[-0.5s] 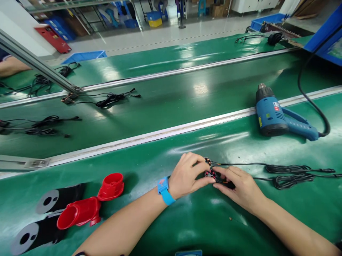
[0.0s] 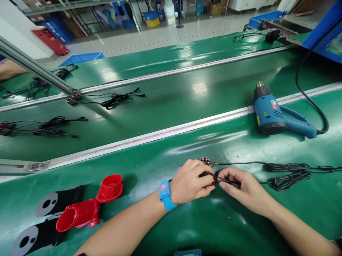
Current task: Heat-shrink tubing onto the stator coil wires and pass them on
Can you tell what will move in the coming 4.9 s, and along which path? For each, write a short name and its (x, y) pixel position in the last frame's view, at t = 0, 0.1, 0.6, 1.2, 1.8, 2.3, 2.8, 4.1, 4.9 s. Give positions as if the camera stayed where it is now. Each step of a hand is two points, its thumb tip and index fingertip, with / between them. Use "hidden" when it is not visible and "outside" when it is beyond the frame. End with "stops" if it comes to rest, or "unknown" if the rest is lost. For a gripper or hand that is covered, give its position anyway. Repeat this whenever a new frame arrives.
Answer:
pink stator coil with black cable: (213, 179) (215, 181) (205, 180) stops
copper stator coil with black cable: (205, 162) (205, 162) (205, 163) (207, 168) stops
copper stator coil with black cable: (71, 101) (71, 101) (71, 101) (71, 101) (71, 101) (71, 101) (71, 101) (144, 74) hidden
copper stator coil with black cable: (77, 97) (77, 97) (77, 97) (77, 97) (77, 97) (77, 97) (77, 97) (144, 73) (236, 83)
left hand: (215, 186)/(211, 183) (216, 187)/(212, 183) (212, 179)/(208, 166) (207, 172)/(211, 162) (206, 178)/(210, 177) (213, 186)/(205, 175) (167, 96)/(160, 83) (163, 101)/(166, 93) (215, 122)/(225, 111)
right hand: (220, 181)/(220, 184) (222, 179)/(221, 182) (232, 169)/(227, 164) (216, 174)/(215, 170) (231, 162)/(226, 149) (236, 160)/(232, 148) (253, 171)/(249, 161) (248, 163)/(245, 160) (278, 154)/(269, 150)

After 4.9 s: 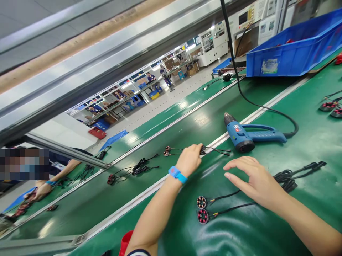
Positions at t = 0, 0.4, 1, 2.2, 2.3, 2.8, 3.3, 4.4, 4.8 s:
copper stator coil with black cable: (166, 154) (177, 149) (169, 163) (196, 180) (195, 182) (197, 188) (198, 192) (201, 199) (201, 199)
copper stator coil with black cable: (168, 149) (178, 146) (169, 159) (198, 172) (196, 174) (197, 179) (195, 180) (196, 187) (195, 189)
left hand: (197, 157)/(202, 145) (178, 154)/(177, 142) (171, 167)/(169, 163) (202, 185)/(201, 174) (202, 188)/(199, 175) (201, 193)/(197, 182) (199, 198)/(198, 198) (200, 195)/(196, 189) (199, 195)/(196, 187)
right hand: (228, 173)/(226, 172) (229, 166)/(226, 163) (226, 169)/(221, 161) (289, 152)/(289, 156) (280, 158)/(277, 160) (266, 170)/(265, 166) (212, 186)/(212, 187) (222, 188)/(222, 190) (223, 173)/(224, 170)

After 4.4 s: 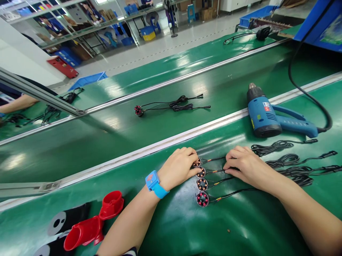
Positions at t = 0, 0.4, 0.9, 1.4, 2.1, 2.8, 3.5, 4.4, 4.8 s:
pink stator coil with black cable: (139, 112) (139, 112) (149, 108) (156, 108) (162, 169) (159, 169) (189, 151) (198, 160) (198, 159)
pink stator coil with black cable: (138, 109) (138, 109) (148, 104) (155, 105) (159, 161) (155, 160) (190, 143) (199, 148) (199, 148)
left hand: (201, 171)/(196, 165) (202, 172)/(198, 162) (152, 112)/(149, 107) (158, 111)/(155, 110) (164, 174)/(163, 171) (159, 176)/(163, 170) (191, 155)/(191, 154) (200, 162)/(198, 162) (199, 161)/(197, 162)
right hand: (226, 168)/(226, 171) (237, 157)/(235, 152) (246, 151)/(255, 151) (243, 153)/(249, 150) (223, 129)/(214, 124) (203, 113)/(196, 114) (279, 144)/(263, 135) (293, 157)/(287, 149) (292, 156)/(290, 155)

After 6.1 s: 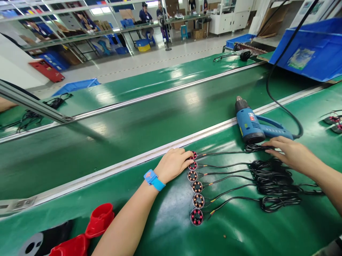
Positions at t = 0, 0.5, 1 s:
right hand: (268, 149)/(262, 146) (272, 170)/(265, 149) (275, 191)/(259, 156)

